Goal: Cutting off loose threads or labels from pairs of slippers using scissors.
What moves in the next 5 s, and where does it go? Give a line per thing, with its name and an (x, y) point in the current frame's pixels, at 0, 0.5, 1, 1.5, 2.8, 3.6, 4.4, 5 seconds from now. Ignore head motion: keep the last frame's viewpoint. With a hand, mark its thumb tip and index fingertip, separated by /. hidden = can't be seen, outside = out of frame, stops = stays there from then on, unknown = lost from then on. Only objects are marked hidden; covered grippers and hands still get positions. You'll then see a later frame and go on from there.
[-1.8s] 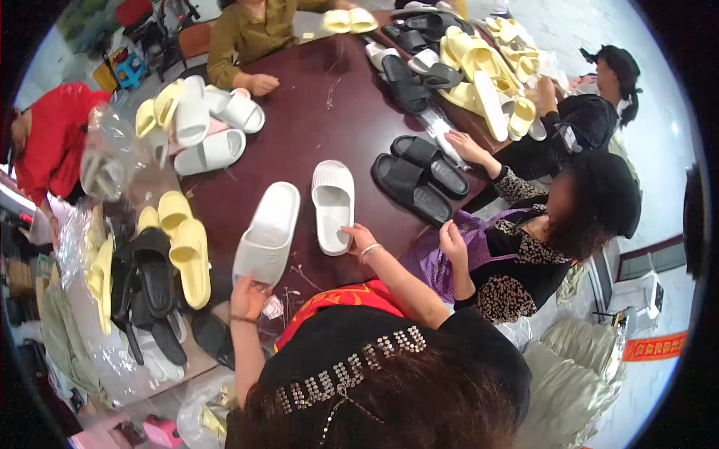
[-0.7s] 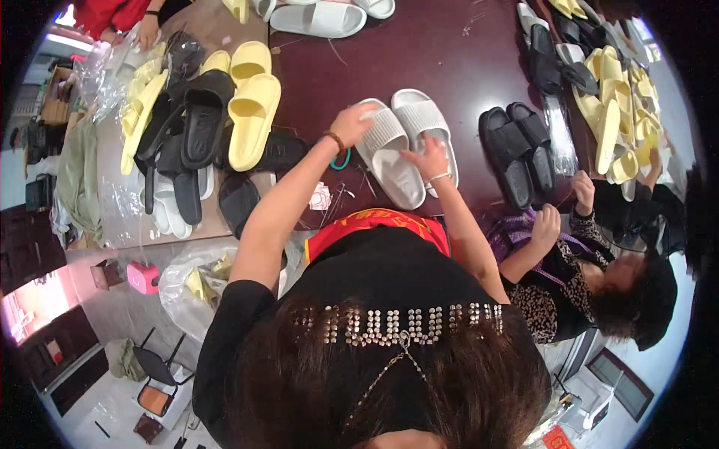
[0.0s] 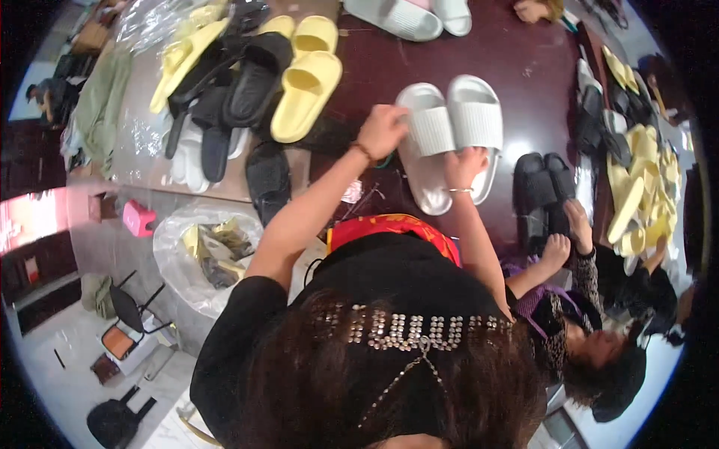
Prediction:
white ribbed slipper: (427, 146) (444, 165) (441, 166) (431, 147) (430, 188) stops
white ribbed slipper: (476, 135) (484, 164) (483, 162) (468, 130) (475, 153) stops
black ribbed slipper: (256, 79) (252, 78) (261, 76) (297, 87) (393, 127) (399, 122) (412, 113) (406, 118)
black ribbed slipper: hidden hidden hidden (253, 66) (311, 92) (355, 122) stops
black slipper: (268, 185) (268, 185) (268, 185) (268, 185) (268, 185) (268, 185) (263, 173) (241, 134)
black slipper: (326, 137) (326, 137) (326, 137) (326, 137) (326, 137) (326, 137) (326, 137) (288, 116)
left hand: (404, 124)/(406, 109) (280, 79)/(264, 60) (247, 60)/(236, 62) (258, 84)/(257, 88) (299, 102)/(305, 78) (286, 137)/(283, 134) (291, 134)/(261, 132) (278, 118)/(277, 97)
right hand: (449, 148)/(460, 135) (469, 161)/(479, 164) (463, 161)/(475, 162) (459, 149)/(458, 144) (401, 134)/(404, 124) (417, 117)/(407, 112) (433, 109)/(421, 106) (428, 118)/(416, 116)

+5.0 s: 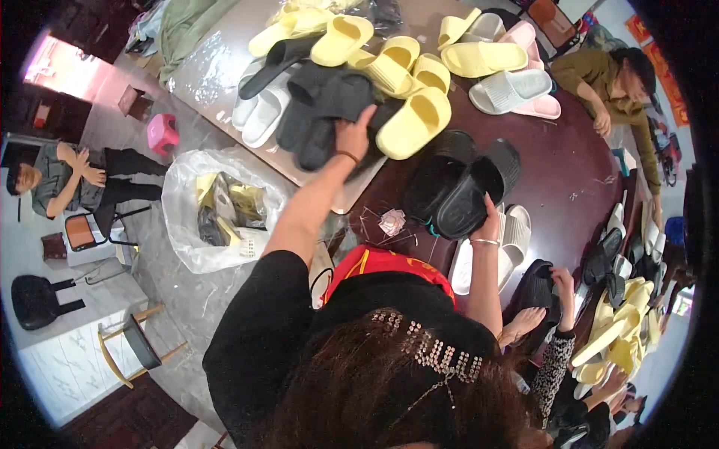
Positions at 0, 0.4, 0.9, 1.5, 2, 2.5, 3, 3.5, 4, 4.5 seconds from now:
black ribbed slipper: (477, 189) (481, 196) (478, 198) (477, 195) (506, 176) (563, 187) (595, 219) (538, 216) (452, 204) (458, 208)
black ribbed slipper: (437, 174) (437, 174) (437, 174) (437, 174) (437, 174) (494, 153) (551, 166) (502, 159) (413, 158) (424, 162)
black slipper: (333, 120) (281, 81) (304, 100) stops
black slipper: (376, 129) (333, 98) (339, 113) (350, 125) stops
left hand: (363, 125)/(374, 107) (315, 79)/(325, 62) (322, 144)/(315, 122) (396, 233)/(397, 207) (381, 224)/(389, 221) (371, 234)/(384, 229) (375, 228)/(382, 223) (484, 178)/(491, 165) (409, 149)/(405, 136) (413, 187)/(420, 181)
right hand: (487, 195)/(477, 189) (492, 203)/(482, 196) (484, 205)/(481, 199) (484, 201)/(484, 195) (526, 184)/(514, 176) (577, 196)/(567, 178) (597, 242)/(592, 206) (545, 232)/(537, 207) (446, 218)/(453, 206) (454, 242)/(466, 227)

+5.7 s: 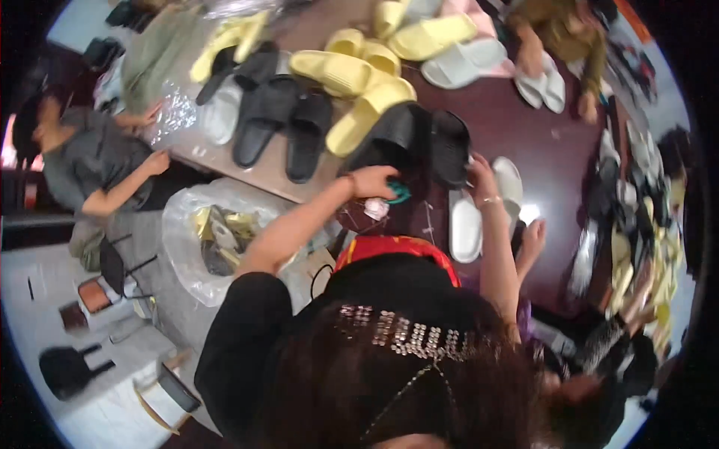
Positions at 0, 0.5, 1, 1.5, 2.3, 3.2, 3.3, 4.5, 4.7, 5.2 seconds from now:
white ribbed slipper: (465, 219) (465, 219) (465, 219) (465, 219) (469, 207) (479, 216) (478, 216) (478, 217) (490, 231) (482, 223)
white ribbed slipper: (507, 196) (507, 196) (507, 196) (507, 196) (512, 201) (519, 219) (521, 221) (530, 229) (545, 247) (550, 236)
black ribbed slipper: (449, 148) (437, 180) (434, 178) (420, 178) (425, 174) stops
black ribbed slipper: (388, 140) (388, 140) (388, 146) (360, 134) (362, 141) stops
teal-handled scissors: (397, 190) (338, 165) (371, 140) (329, 136) (352, 151) (423, 207) (421, 207) (412, 208) stops
left hand: (392, 197)/(397, 175) (340, 180)/(343, 154) (369, 145)/(363, 129) (337, 139)/(322, 125) (357, 156)/(346, 133) (409, 205)/(421, 194) (411, 202)/(421, 191) (487, 203)/(486, 183) (500, 217)/(510, 208) (362, 162)/(361, 144)
right hand: (468, 165)/(470, 153) (440, 204)/(460, 186) (450, 185)/(462, 156) (441, 187)/(446, 160) (486, 205)/(495, 203) (491, 219)/(507, 216) (493, 221)/(508, 218) (495, 244)/(496, 244) (518, 258)/(522, 260) (480, 227)/(491, 212)

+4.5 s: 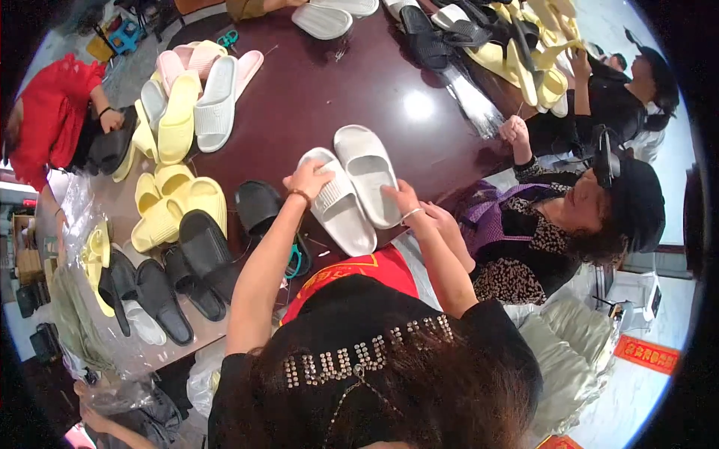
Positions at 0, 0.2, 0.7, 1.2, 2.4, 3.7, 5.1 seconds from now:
white ribbed slipper: (337, 202) (351, 205) (341, 205) (408, 165) stops
white ribbed slipper: (368, 175) (406, 162) (392, 173) stops
black ribbed slipper: (210, 249) (210, 249) (210, 249) (223, 248) (313, 186) (285, 189) (285, 189)
teal-handled scissors: (293, 258) (293, 258) (293, 258) (284, 253) (382, 144) (274, 257) (279, 238)
thin white thread: hidden hidden hidden hidden hidden (302, 172) (319, 185)
left hand: (338, 178)/(325, 162) (356, 178)/(356, 161) (230, 266)/(215, 258) (219, 259)/(202, 257) (303, 190)/(288, 182) (297, 258)/(282, 238) (301, 241)/(306, 219)
right hand: (386, 187)/(389, 184) (416, 172)/(423, 168) (356, 197)/(350, 179) (314, 212)/(311, 199) (409, 163)/(401, 166) (307, 170)/(312, 180) (342, 185)/(343, 191)

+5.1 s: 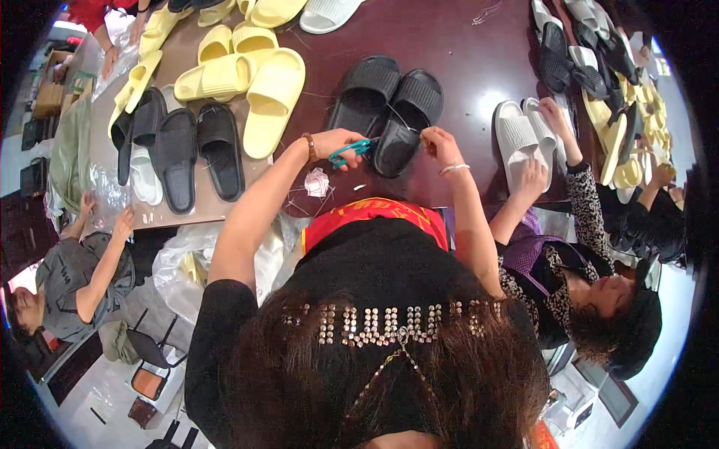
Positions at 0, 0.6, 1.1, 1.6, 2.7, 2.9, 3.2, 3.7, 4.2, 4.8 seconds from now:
black ribbed slipper: (407, 122) (407, 122) (407, 122) (407, 122) (414, 108) (398, 74) (383, 60) (408, 75) (478, 125) (473, 122)
black ribbed slipper: (362, 103) (362, 103) (362, 103) (362, 103) (369, 94) (425, 75) (445, 88) (468, 91) (436, 133) (436, 135)
teal-handled scissors: (356, 148) (334, 136) (295, 134) (297, 131) (298, 133) (288, 147) stops
thin white thread: (402, 120) (402, 139) hidden hidden hidden hidden hidden hidden hidden hidden
left hand: (358, 162)/(371, 145) (344, 148)/(350, 125) (308, 137)/(298, 121) (309, 125)/(302, 117) (332, 148)/(325, 139) (314, 140)/(310, 135) (340, 83)/(331, 67) (355, 132)/(358, 121) (240, 112)/(225, 101) (229, 96)/(210, 89)
right hand: (425, 132)/(422, 138) (418, 145)/(416, 152) (314, 229)/(317, 222) (315, 205)/(308, 190) (390, 86)/(411, 89) (470, 145)/(460, 136) (434, 75)/(407, 57) (457, 85)/(438, 70) (457, 126)/(464, 123) (457, 137)/(477, 130)

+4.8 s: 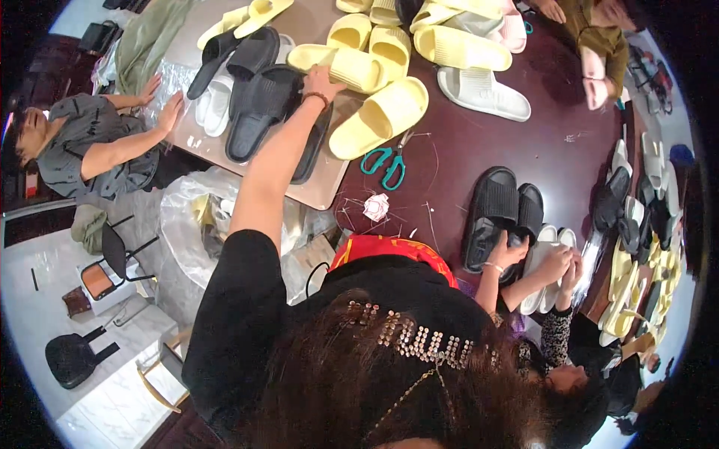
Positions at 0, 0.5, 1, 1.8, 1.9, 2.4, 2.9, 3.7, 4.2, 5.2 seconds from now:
black ribbed slipper: (490, 219) (488, 193) (499, 200) (496, 205) (496, 205) (496, 205) (496, 205) (496, 205) (496, 205) hidden
black slipper: (263, 112) (263, 112) (263, 112) (263, 112) (263, 112) (263, 112) (308, 116) (281, 90) (281, 111) (276, 115)
black slipper: (310, 146) (310, 146) (310, 146) (310, 146) (310, 146) (333, 177) (336, 166) (330, 77) (327, 115) (320, 113)
yellow ribbed slipper: (379, 118) (397, 128) (439, 121) (438, 184) (443, 185) (441, 184) (446, 184) (452, 168) (470, 161) (472, 195)
yellow ribbed slipper: (338, 66) (376, 84) (393, 88) (403, 150) (406, 154) (409, 155) (409, 155) (410, 155) (436, 157) (502, 215)
left hand: (341, 82)/(328, 63) (387, 107)/(383, 98) (413, 99)/(399, 97) (417, 162)/(411, 156) (414, 165)/(411, 156) (320, 181)/(309, 159) (326, 148)/(330, 119) (313, 96)/(297, 63) (308, 124)/(301, 91) (427, 194)/(431, 173)
right hand: (505, 230)/(524, 232) (461, 176)/(471, 166) (483, 205)/(496, 192) (449, 185)/(464, 179) (450, 188)/(468, 179) (434, 189)/(438, 181) (430, 181)/(441, 173) (422, 150)/(444, 161) (460, 154)/(454, 158) (495, 234)/(498, 215)

